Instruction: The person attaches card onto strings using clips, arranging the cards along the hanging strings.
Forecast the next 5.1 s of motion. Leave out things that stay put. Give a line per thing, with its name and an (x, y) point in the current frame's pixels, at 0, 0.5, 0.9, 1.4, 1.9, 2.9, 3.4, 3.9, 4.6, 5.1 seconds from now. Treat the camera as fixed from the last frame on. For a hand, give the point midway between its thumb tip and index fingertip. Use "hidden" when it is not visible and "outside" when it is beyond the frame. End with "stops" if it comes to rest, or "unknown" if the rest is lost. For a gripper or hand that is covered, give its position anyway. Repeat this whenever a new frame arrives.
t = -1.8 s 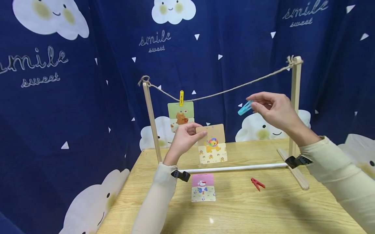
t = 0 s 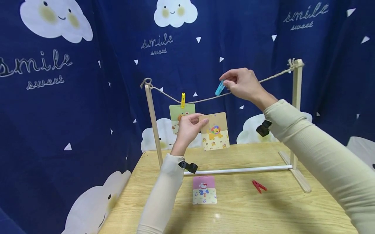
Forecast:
tan lion card: (214, 131) (214, 128) (212, 127) (212, 126) (212, 124) (214, 121) stops
blue clothespin: (220, 88) (217, 90) (216, 91) (216, 94) (215, 96) (215, 99) stops
left hand: (209, 119) (208, 116) (208, 114) (209, 113) (209, 112) (210, 109) (209, 109) (210, 108) (210, 109) (205, 110)
right hand: (224, 81) (221, 83) (220, 84) (219, 87) (218, 89) (217, 92) stops

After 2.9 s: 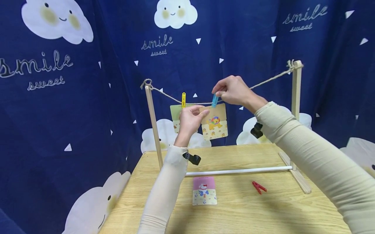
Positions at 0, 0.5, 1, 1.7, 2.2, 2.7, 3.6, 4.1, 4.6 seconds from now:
left hand: (210, 109) (209, 110) (210, 109) (209, 110) (205, 111) (200, 113) (201, 129) (199, 145) (204, 161)
right hand: (217, 93) (217, 94) (216, 94) (216, 94) (217, 94) (216, 94) (231, 96) (245, 125) (255, 145)

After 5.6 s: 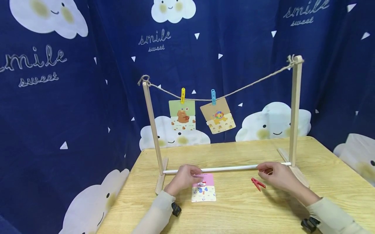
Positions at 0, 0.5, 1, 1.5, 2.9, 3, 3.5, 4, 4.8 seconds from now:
right hand: (258, 171) (260, 179) (261, 183) (259, 186) (261, 186) (260, 186) (259, 183) stops

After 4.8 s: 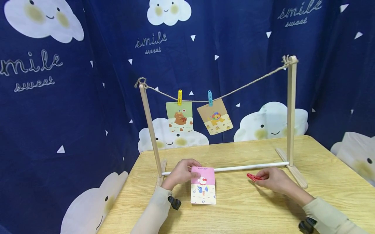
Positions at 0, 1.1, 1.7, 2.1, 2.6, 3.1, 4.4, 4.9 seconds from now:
pink cartoon card: (203, 185) (203, 183) (204, 181) (205, 179) (207, 177) (209, 175) (215, 169) (220, 164)
red clothespin: (254, 177) (254, 173) (253, 170) (253, 168) (252, 166) (252, 162) (259, 149) (261, 141)
left hand: (202, 172) (202, 168) (203, 167) (204, 165) (206, 163) (207, 160) (214, 153) (217, 149)
right hand: (257, 181) (257, 176) (256, 173) (256, 171) (256, 169) (256, 166) (263, 152) (266, 144)

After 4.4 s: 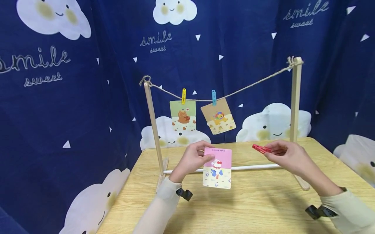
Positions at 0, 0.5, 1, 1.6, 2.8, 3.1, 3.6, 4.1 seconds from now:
pink cartoon card: (217, 168) (223, 163) (227, 159) (233, 153) (245, 143) (248, 142) (253, 135) (254, 130)
red clothespin: (261, 150) (264, 141) (266, 134) (266, 123) (265, 96) (264, 88) (263, 77) (259, 73)
left hand: (216, 153) (220, 149) (224, 145) (229, 141) (240, 130) (242, 128) (247, 122) (249, 118)
right hand: (266, 152) (269, 144) (272, 136) (272, 125) (273, 94) (273, 84) (271, 71) (267, 66)

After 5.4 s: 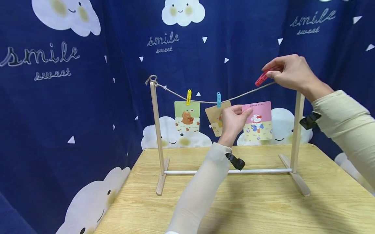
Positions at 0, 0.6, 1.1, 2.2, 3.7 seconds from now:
red clothespin: (261, 79) (261, 82) (261, 83) (259, 93) (259, 95)
right hand: (268, 72) (267, 75) (266, 77) (264, 84) (260, 88)

